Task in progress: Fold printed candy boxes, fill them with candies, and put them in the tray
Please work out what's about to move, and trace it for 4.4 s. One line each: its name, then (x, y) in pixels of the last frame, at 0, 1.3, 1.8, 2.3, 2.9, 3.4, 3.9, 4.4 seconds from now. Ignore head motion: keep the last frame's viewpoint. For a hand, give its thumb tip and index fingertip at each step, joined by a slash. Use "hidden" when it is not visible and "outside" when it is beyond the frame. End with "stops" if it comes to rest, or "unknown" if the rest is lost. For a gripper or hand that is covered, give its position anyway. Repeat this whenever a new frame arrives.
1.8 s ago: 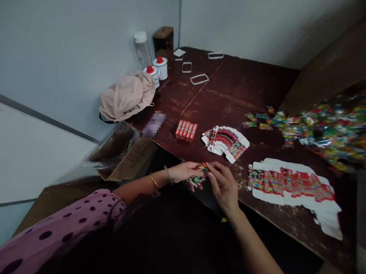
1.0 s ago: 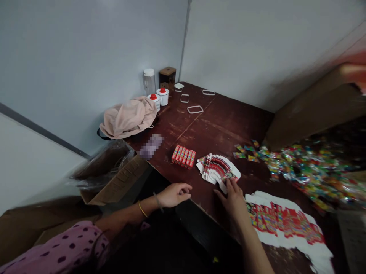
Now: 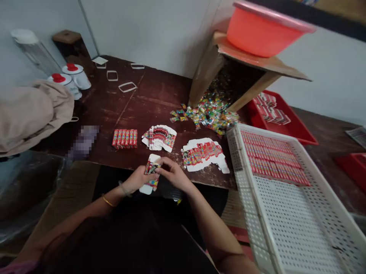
red printed candy box: (151, 174) (145, 205) (145, 205) (146, 200) (143, 201) (133, 205) (142, 163) (146, 173)
left hand: (160, 177)/(157, 178) (148, 196)/(155, 194) (150, 198)/(155, 188) (152, 198)/(157, 191) (148, 197)/(154, 188) (129, 219)/(139, 202) (144, 164)/(148, 160) (149, 166)/(154, 167)
right hand: (157, 170)/(157, 167) (148, 191)/(146, 191) (151, 195)/(147, 191) (153, 191)/(146, 190) (153, 194)/(150, 190) (169, 141)/(166, 139) (168, 124)/(168, 120) (152, 164)/(148, 161)

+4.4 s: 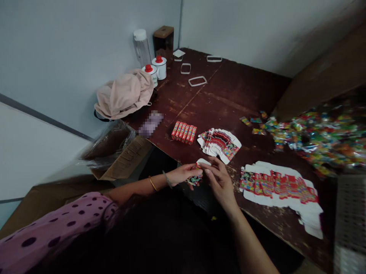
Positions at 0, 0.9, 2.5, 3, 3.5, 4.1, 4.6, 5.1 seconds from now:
red printed candy box: (197, 174) (191, 178) outside outside outside outside outside outside
left hand: (204, 170)/(205, 171) (200, 176)/(202, 175) unknown
right hand: (208, 169)/(203, 163) (201, 172)/(196, 166) outside outside outside outside outside outside

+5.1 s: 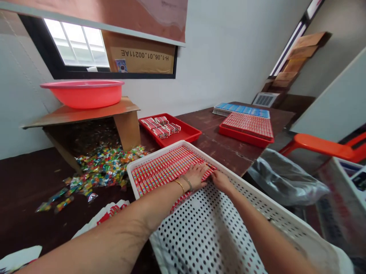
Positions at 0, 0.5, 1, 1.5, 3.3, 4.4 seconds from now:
left hand: (208, 185)/(208, 170) (193, 205)/(196, 184) outside outside unknown
right hand: (210, 173)/(210, 177) (215, 175)/(210, 172) (202, 171)/(209, 171) (139, 237)/(147, 240) outside unknown

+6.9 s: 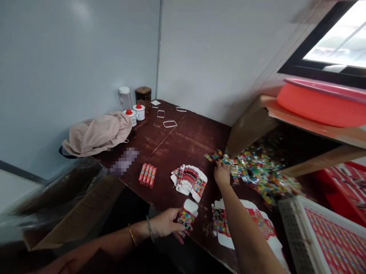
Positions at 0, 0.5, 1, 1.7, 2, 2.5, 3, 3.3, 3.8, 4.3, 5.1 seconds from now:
red printed candy box: (186, 218) (181, 219) (177, 223) (173, 231) (172, 230) (165, 227) (156, 180) stops
red printed candy box: (198, 187) (198, 187) (198, 187) (198, 187) (198, 187) (198, 187) (198, 187) (198, 188) (177, 215) (176, 227) outside
colorful wrapped candy: hidden (225, 172) (184, 217) hidden hidden hidden hidden hidden hidden hidden hidden
left hand: (189, 232)/(191, 219) (186, 227)/(186, 222) (186, 234)/(183, 225) (178, 214)/(181, 228) (179, 222)/(180, 227) (173, 225)/(176, 222) (150, 203)/(152, 193) (155, 216)/(158, 211) (185, 229)/(183, 224) (186, 234)/(180, 231) (168, 262)/(173, 245)
right hand: (217, 166)/(216, 161) (224, 176)/(222, 173) (190, 213)/(188, 212) (182, 226)/(175, 225) (179, 227)/(177, 216) (177, 219)/(173, 211) (158, 174)/(160, 169) (191, 194)/(195, 183) (182, 220)/(181, 211) (185, 224)/(189, 214) (167, 265)/(166, 265)

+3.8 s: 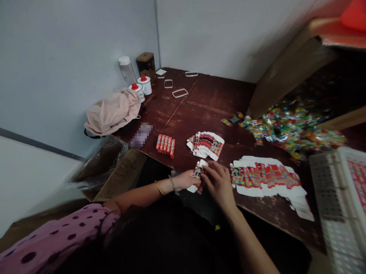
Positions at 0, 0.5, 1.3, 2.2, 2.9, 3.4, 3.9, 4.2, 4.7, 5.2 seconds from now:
red printed candy box: (198, 175) (198, 184) (188, 218) (195, 194) hidden hidden (201, 186) (203, 179) (194, 185) (190, 183)
handful of wrapped candies: hidden hidden hidden hidden hidden (283, 119) (256, 136) stops
colorful wrapped candy: hidden hidden hidden hidden hidden hidden (309, 129) (220, 168) hidden hidden
left hand: (207, 185)/(204, 182) (208, 187)/(202, 187) (193, 208)/(196, 197) (193, 201)/(196, 188) unknown
right hand: (203, 178)/(201, 171) (206, 180)/(210, 172) (193, 209)/(192, 209) (202, 192)/(198, 188) unknown

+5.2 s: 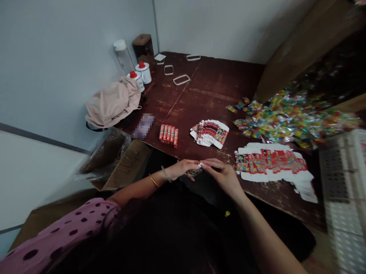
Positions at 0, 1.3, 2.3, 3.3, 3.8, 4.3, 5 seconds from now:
red printed candy box: (194, 170) (191, 156) (184, 137) (180, 137) stops
red printed candy box: (221, 136) (221, 136) (221, 136) (210, 152) (205, 155) (199, 157) (192, 199)
left hand: (202, 167)/(206, 168) (178, 148)/(182, 139) (160, 136)/(158, 128) (207, 152)/(211, 156) unknown
right hand: (203, 166)/(198, 163) (195, 156)/(190, 147) (182, 142)/(189, 128) (214, 162)/(209, 159) unknown

